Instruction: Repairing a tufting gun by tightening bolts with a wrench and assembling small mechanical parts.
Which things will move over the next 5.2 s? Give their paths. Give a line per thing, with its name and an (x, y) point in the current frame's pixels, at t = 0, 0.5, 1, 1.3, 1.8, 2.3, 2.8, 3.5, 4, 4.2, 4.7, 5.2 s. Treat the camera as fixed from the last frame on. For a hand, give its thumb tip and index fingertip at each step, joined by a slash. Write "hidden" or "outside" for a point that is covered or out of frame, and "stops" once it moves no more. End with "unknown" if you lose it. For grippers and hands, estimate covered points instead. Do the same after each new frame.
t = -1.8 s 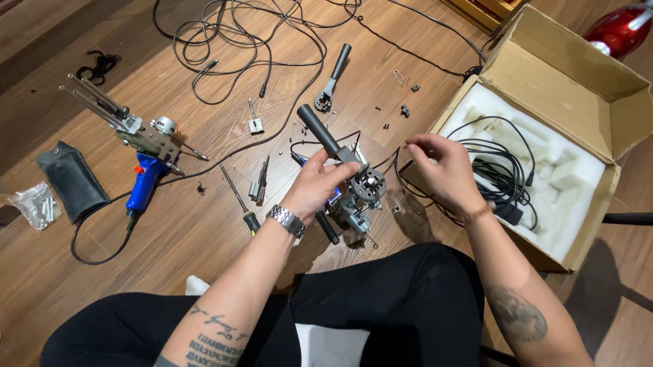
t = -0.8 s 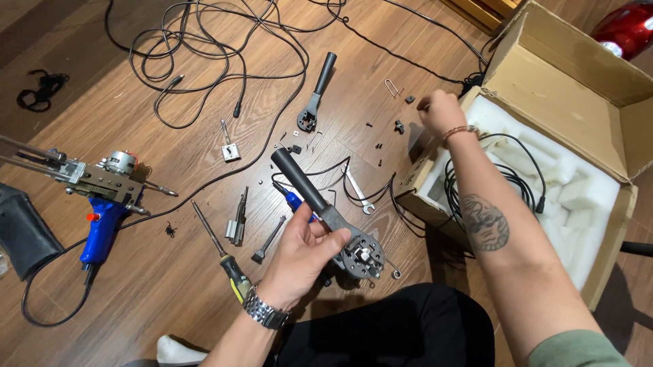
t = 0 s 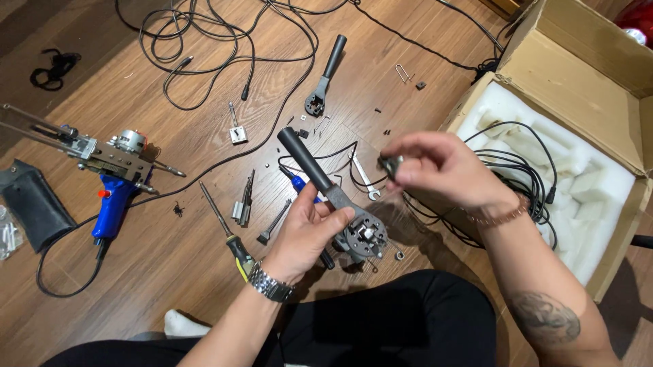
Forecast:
small dark metal block: (389, 164) (384, 214) (384, 223) (390, 222) (395, 214) (388, 221) (391, 223) (382, 226) (379, 232) (381, 231) (391, 225) (395, 222)
right hand: (395, 181)/(384, 155) (400, 236)/(378, 195) (394, 248)/(371, 209) (391, 252)/(379, 209) (401, 234)/(383, 203) (396, 245)/(379, 199) (402, 240)/(377, 209) (398, 246)/(375, 209) (389, 256)/(370, 215) (392, 256)/(372, 217) (395, 252)/(381, 210) (388, 243)/(385, 210)

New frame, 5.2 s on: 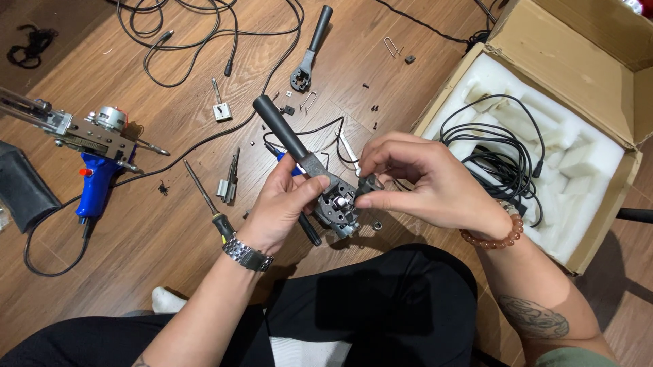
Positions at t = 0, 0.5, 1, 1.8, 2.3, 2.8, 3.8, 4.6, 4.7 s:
small dark metal block: (367, 186) (363, 179) (353, 193) (350, 194) stops
left hand: (332, 180)/(321, 149) (332, 180)/(321, 148) (331, 178)/(320, 148) (331, 180)/(321, 151) (329, 181)/(320, 152) (325, 180)/(319, 156) (349, 226)/(328, 181) (343, 225)/(327, 185) (344, 223)/(326, 183)
right hand: (359, 205)/(356, 172) (377, 204)/(350, 164) (364, 213)/(339, 175) (362, 218)/(345, 184) (360, 212)/(343, 184) (360, 211)/(341, 182) (360, 211)/(339, 177) (363, 205)/(341, 184) (362, 205)/(342, 185)

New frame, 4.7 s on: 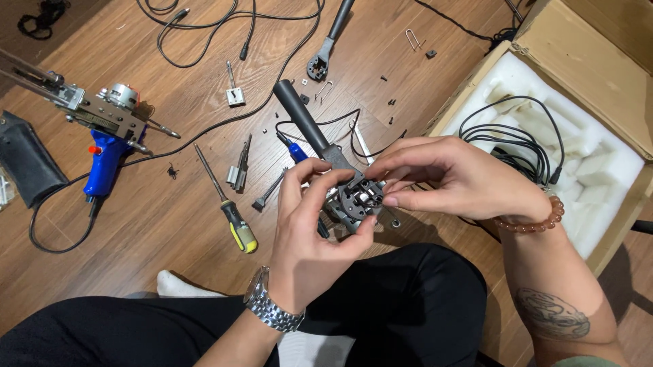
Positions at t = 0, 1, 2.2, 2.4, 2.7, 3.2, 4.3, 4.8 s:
tufting gun with black side handle and round grey head: (346, 179) (349, 178) (348, 166) (347, 168) (343, 168) stops
left hand: (368, 219)/(351, 176) (388, 216)/(361, 173) (385, 200)/(368, 166) (384, 210)/(368, 165) (377, 209)/(360, 164) (370, 202)/(359, 167) (370, 210)/(362, 167) (371, 212)/(363, 171)
right hand: (389, 201)/(367, 180) (391, 202)/(368, 178) (391, 200)/(380, 179) (390, 199)/(377, 178) (389, 201)/(375, 176) (382, 208)/(375, 179) (379, 200)/(363, 179) (388, 203)/(368, 170)

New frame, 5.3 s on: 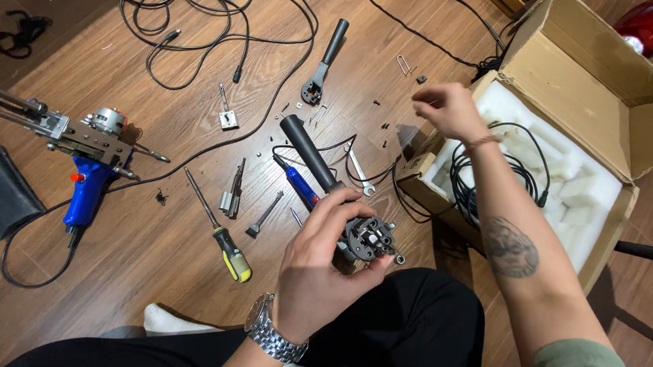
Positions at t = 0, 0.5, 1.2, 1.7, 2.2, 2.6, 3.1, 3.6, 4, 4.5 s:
tufting gun with black side handle and round grey head: (352, 216) (351, 213) (350, 219) (348, 224) (340, 225) (340, 227) (348, 238) (373, 245) (372, 233) (370, 237)
small dark metal block: (382, 233) (381, 232) (380, 235) (378, 237) (372, 236) (372, 237) (380, 246) (399, 249) (398, 240) (396, 245)
small black screw: (377, 102) (376, 102) (387, 145) (369, 274) hidden hidden hidden hidden hidden hidden
left hand: (388, 258)/(373, 214) (383, 255)/(372, 213) (385, 264)/(373, 220) (371, 270)/(364, 222) (358, 273)/(361, 222) (365, 271)/(361, 222) (389, 278)/(371, 218) (406, 279)/(383, 211) (402, 271)/(378, 205) (402, 274)/(371, 211)
right hand: (414, 107)/(410, 100) (378, 102)/(381, 96) (390, 155)/(386, 141) (383, 300)/(376, 274) (367, 293)/(364, 266) (371, 299)/(360, 268) (397, 246)/(393, 244) (354, 218)/(347, 207) (349, 204)/(342, 199) (364, 184)/(360, 172)

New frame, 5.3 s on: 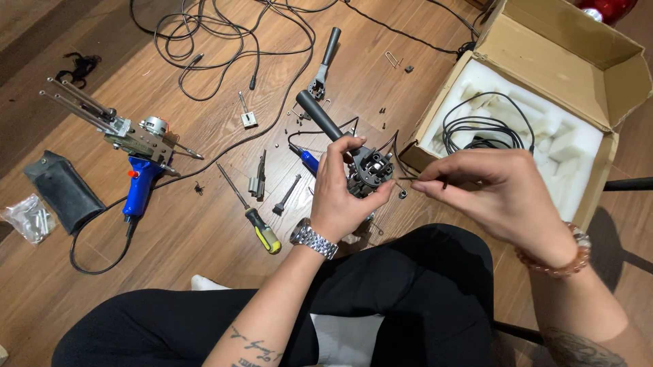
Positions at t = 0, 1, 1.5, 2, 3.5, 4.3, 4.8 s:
thin L-shaped hex key: (413, 179) (367, 169) (366, 168) (372, 163) (377, 169) stops
right hand: (418, 191)/(418, 184) (380, 180)/(363, 166) (378, 176)/(365, 167) (381, 176)/(375, 165) (412, 184)/(377, 171) (381, 187)/(401, 179) (375, 180)/(396, 172)

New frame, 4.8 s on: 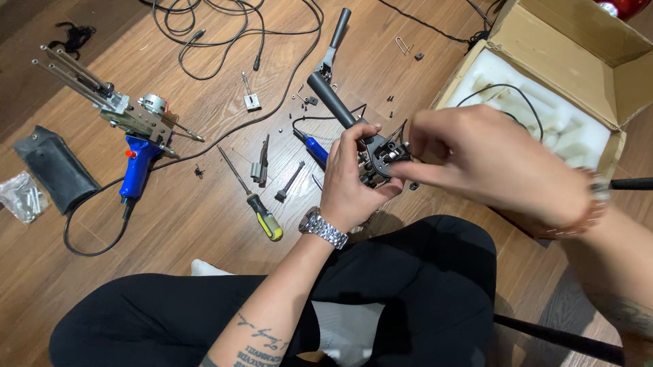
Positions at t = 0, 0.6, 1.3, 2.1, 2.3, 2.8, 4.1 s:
thin L-shaped hex key: (398, 160) (396, 154) (395, 161) (396, 159) (399, 145) (397, 156) (400, 159)
right hand: (396, 170)/(418, 162) (414, 164)/(392, 150) (402, 168)/(410, 167) (393, 170)/(420, 175) (398, 155)/(418, 169) (423, 167)/(387, 153) (430, 175)/(395, 157)

